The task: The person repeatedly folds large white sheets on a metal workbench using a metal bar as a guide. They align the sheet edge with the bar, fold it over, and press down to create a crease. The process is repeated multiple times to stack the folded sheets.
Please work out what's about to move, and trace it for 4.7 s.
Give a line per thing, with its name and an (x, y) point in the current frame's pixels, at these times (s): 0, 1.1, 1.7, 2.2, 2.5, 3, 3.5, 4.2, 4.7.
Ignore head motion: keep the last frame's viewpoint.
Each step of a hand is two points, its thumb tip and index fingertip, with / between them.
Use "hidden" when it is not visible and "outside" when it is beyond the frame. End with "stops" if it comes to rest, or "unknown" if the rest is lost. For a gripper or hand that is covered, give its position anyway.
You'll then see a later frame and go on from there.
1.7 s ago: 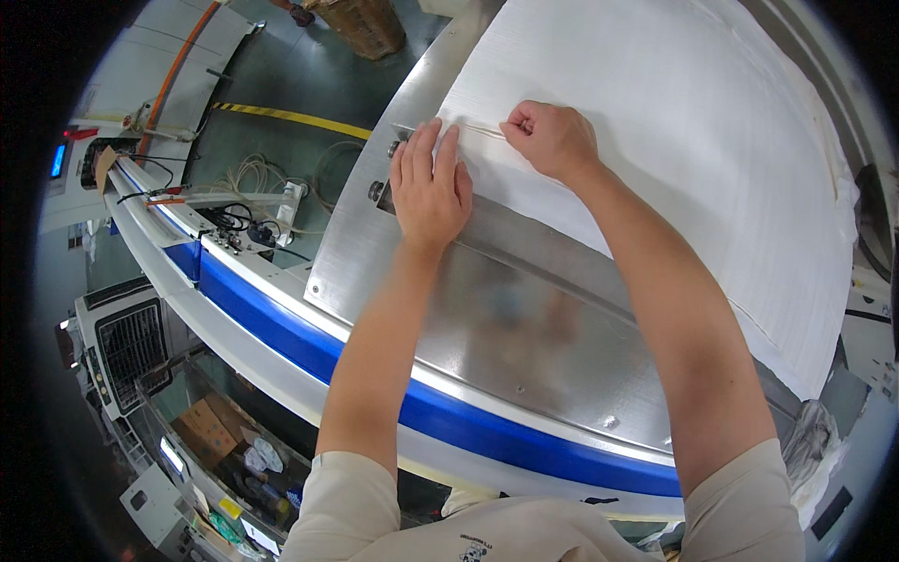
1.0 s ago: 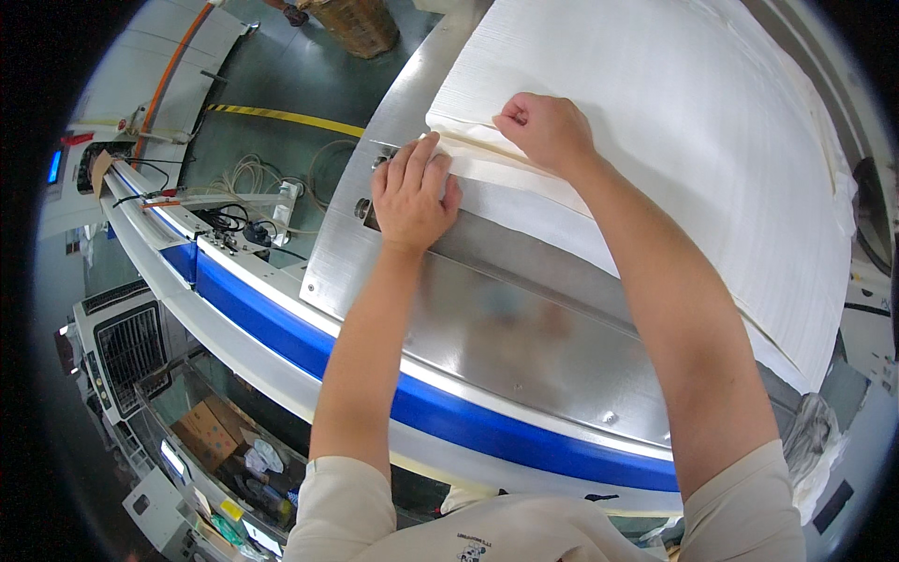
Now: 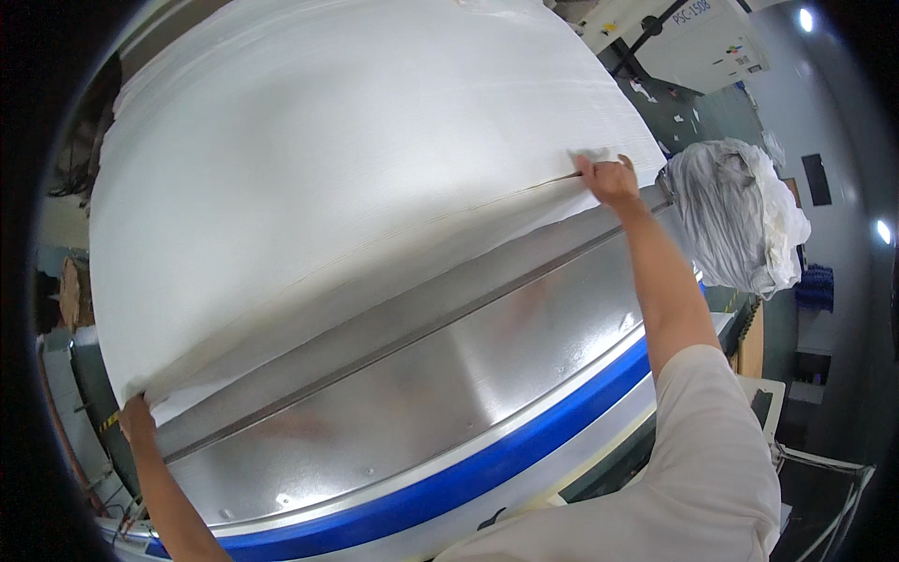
bundle of white folded sheets: (386, 274) (414, 308) (471, 474) (480, 468) (472, 463) (359, 512) stops
left hand: (138, 406)/(138, 401) (122, 466)/(124, 454) (242, 552)/(240, 550) (218, 524)/(207, 512) (224, 521)/(216, 510) (228, 453)/(209, 444) (224, 415)/(204, 405) (207, 417)/(187, 406) (151, 382)/(133, 367)
right hand: (581, 162)/(592, 176) (719, 201)/(711, 186) (709, 317)/(715, 316) (685, 357)/(680, 337) (659, 352)/(653, 340) (594, 340)/(592, 336) (216, 349)/(221, 341) (143, 339)/(148, 330) (142, 339)/(147, 332)

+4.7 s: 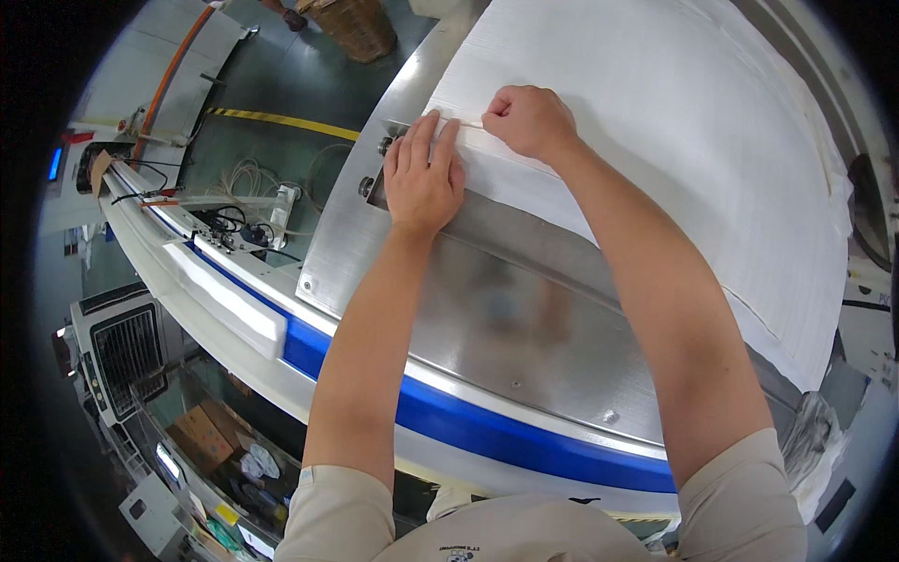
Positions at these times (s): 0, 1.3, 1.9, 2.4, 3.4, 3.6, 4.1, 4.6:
bundle of white folded sheets: (562, 197) (583, 220) (585, 226) (578, 232) (737, 327) (729, 323) (761, 330) (647, 440)
left hand: (453, 155)/(455, 123) (446, 162)/(442, 139) (448, 162)/(446, 138) (433, 175)/(440, 153) (360, 126)/(355, 129) (343, 127)/(341, 123) (340, 115)/(360, 110) (271, 290)/(280, 282)
right hand: (495, 119)/(498, 119) (492, 127)/(494, 125) (492, 126)/(495, 121) (493, 143)/(495, 141) (801, 368)/(799, 375) (802, 389)/(802, 383) (816, 405)/(817, 397) (777, 478)/(777, 469)

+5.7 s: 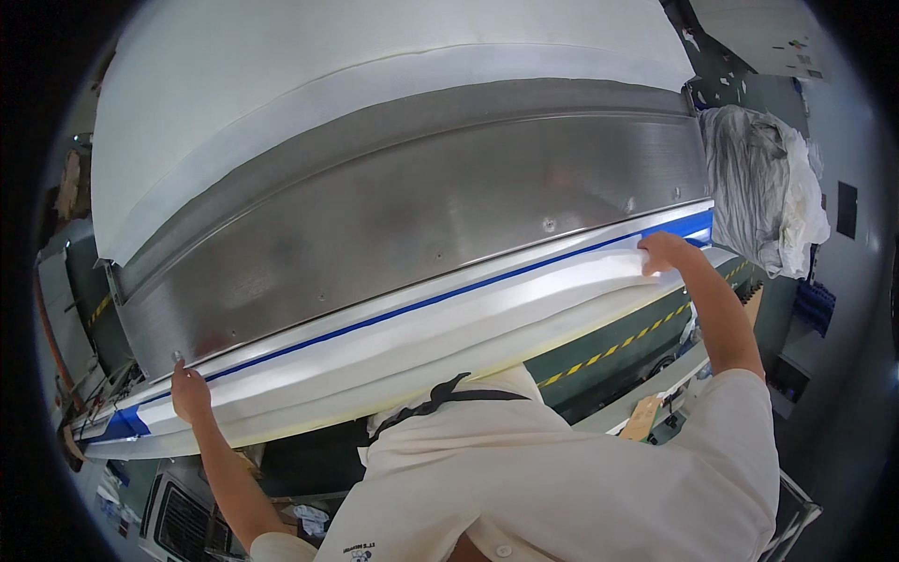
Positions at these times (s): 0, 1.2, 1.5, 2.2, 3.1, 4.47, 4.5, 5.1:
bundle of white folded sheets: (442, 323) (129, 423) (129, 423) (129, 423) hidden hidden hidden hidden
bundle of white folded sheets: hidden hidden (162, 187) (170, 182) (250, 146) (414, 99) (421, 98) (409, 123)
left hand: (187, 372)/(180, 364) (182, 261)/(166, 254) (183, 264)/(167, 255) (124, 234)/(108, 223) (128, 252)/(119, 240) (104, 263)/(107, 268) (103, 266)/(106, 270) (83, 342)/(87, 329)
right hand: (652, 273)/(644, 255) (151, 182)/(159, 172) (122, 196)/(129, 189) (124, 188)/(131, 178) (141, 200)/(154, 193) (690, 78)/(684, 72) (688, 77)/(682, 71) (758, 139)/(752, 125)

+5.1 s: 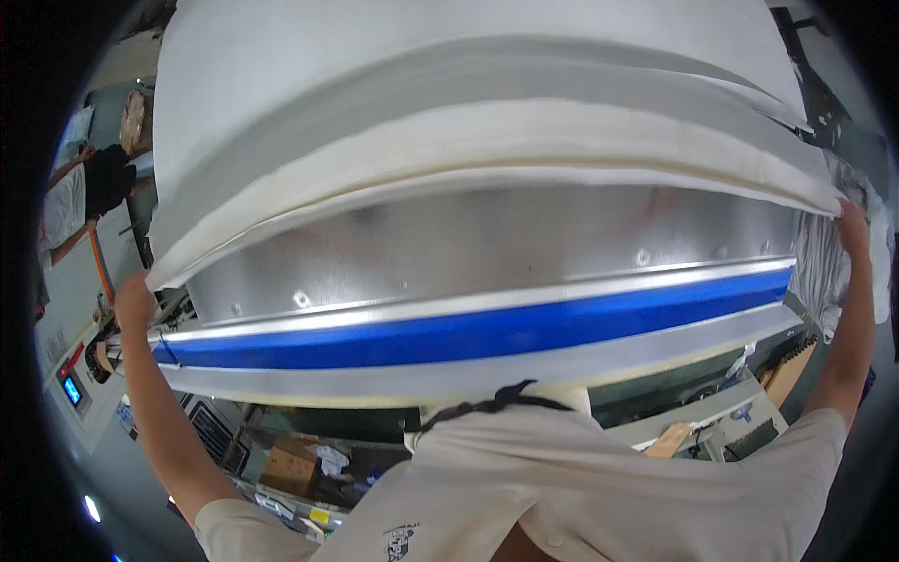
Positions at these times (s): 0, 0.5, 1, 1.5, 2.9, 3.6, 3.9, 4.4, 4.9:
bundle of white folded sheets: (506, 140) (507, 338) (455, 331) (510, 328) (215, 363) (215, 363) (215, 363) hidden hidden
bundle of white folded sheets: hidden hidden hidden hidden (287, 117) (289, 119) (295, 119) (297, 120) (386, 108)
left hand: (142, 290)/(147, 277) (230, 366)/(229, 363) (222, 351)/(219, 352) (248, 304)/(245, 294) (244, 214)/(229, 205) (181, 188)/(163, 175) (187, 188)/(171, 178) (189, 189)/(173, 180) (190, 217)/(181, 189)
right hand: (841, 216)/(838, 199) (787, 310)/(784, 309) (780, 311)/(778, 310) (725, 326)/(720, 303) (183, 153)/(189, 144) (184, 143)/(190, 133) (185, 142)/(191, 132) (183, 145)/(190, 138) (327, 82)/(355, 80)

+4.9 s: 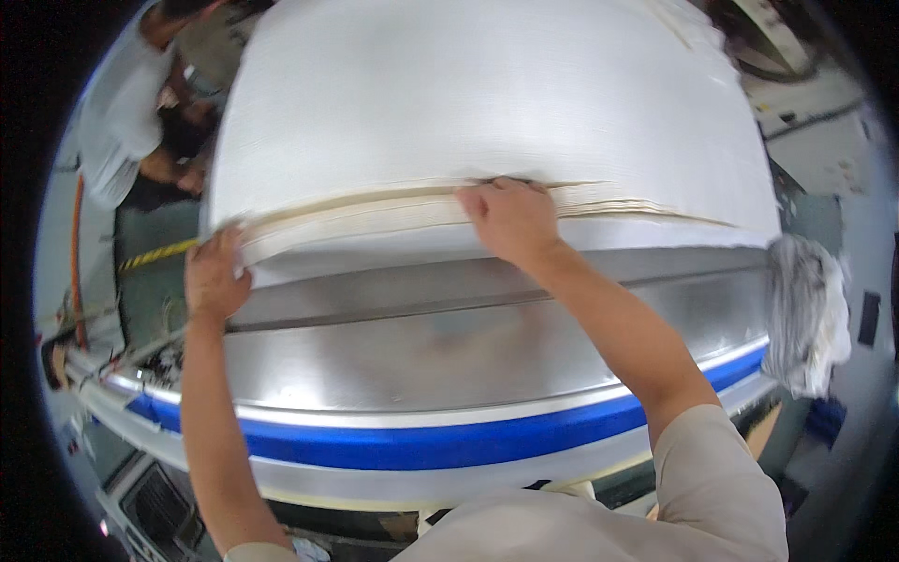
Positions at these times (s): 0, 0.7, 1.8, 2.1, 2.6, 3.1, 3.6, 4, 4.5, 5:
bundle of white folded sheets: (471, 225) (574, 222) (573, 368) (557, 430) (515, 431) (539, 421) (410, 439) stops
left hand: (245, 271)/(243, 234) (199, 242)/(203, 240) (180, 392)/(188, 379) (232, 443)/(235, 436) (207, 424)/(202, 419) (272, 400)/(263, 388) (307, 401)/(298, 382) (313, 313)/(293, 294) (297, 282)/(278, 266) (293, 284)/(274, 265)
right hand: (470, 195)/(484, 200) (747, 217)/(749, 226) (787, 330)/(782, 320) (763, 377)/(762, 377) (750, 386)/(750, 384) (709, 386)/(705, 371) (685, 375)/(685, 374) (619, 317)/(620, 313) (277, 187)/(286, 180) (240, 170)/(246, 167)

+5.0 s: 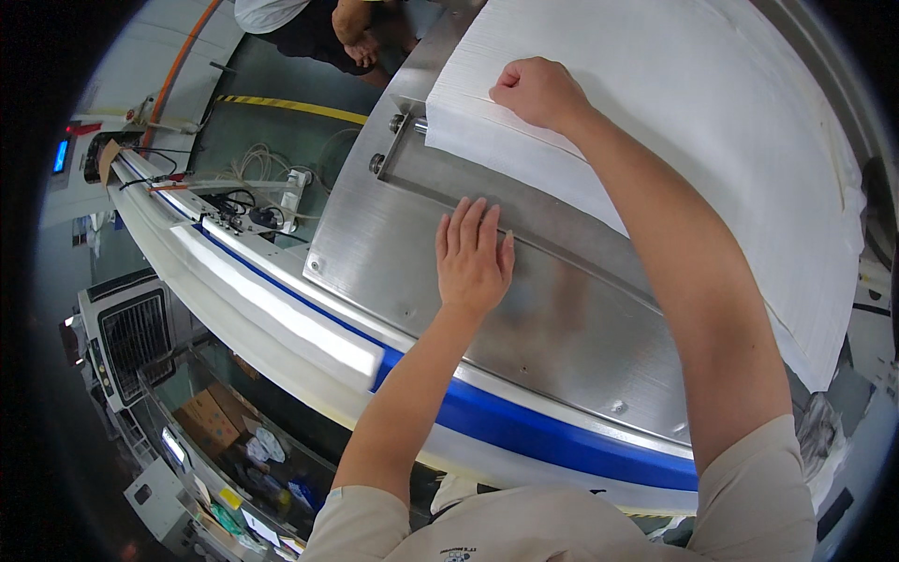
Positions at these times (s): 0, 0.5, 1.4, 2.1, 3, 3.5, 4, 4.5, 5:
bundle of white folded sheets: (576, 171) (578, 179) (579, 188) (673, 252) (745, 305) (771, 315) (660, 452) (594, 449) (635, 463)
left hand: (504, 237)/(494, 208) (465, 134)/(466, 100) (466, 138)/(459, 107) (417, 151)/(441, 116) (329, 106)/(335, 100) (328, 96)/(340, 85) (284, 305)/(293, 291) (300, 316)/(294, 310) (355, 292)/(351, 273)
right hand: (502, 94)/(505, 93) (501, 92)/(510, 92) (502, 93)/(504, 94) (741, 265)/(735, 275) (812, 375)/(813, 370) (830, 411)/(834, 400) (775, 486)/(775, 478) (747, 500)/(747, 502) (724, 500)/(727, 485)

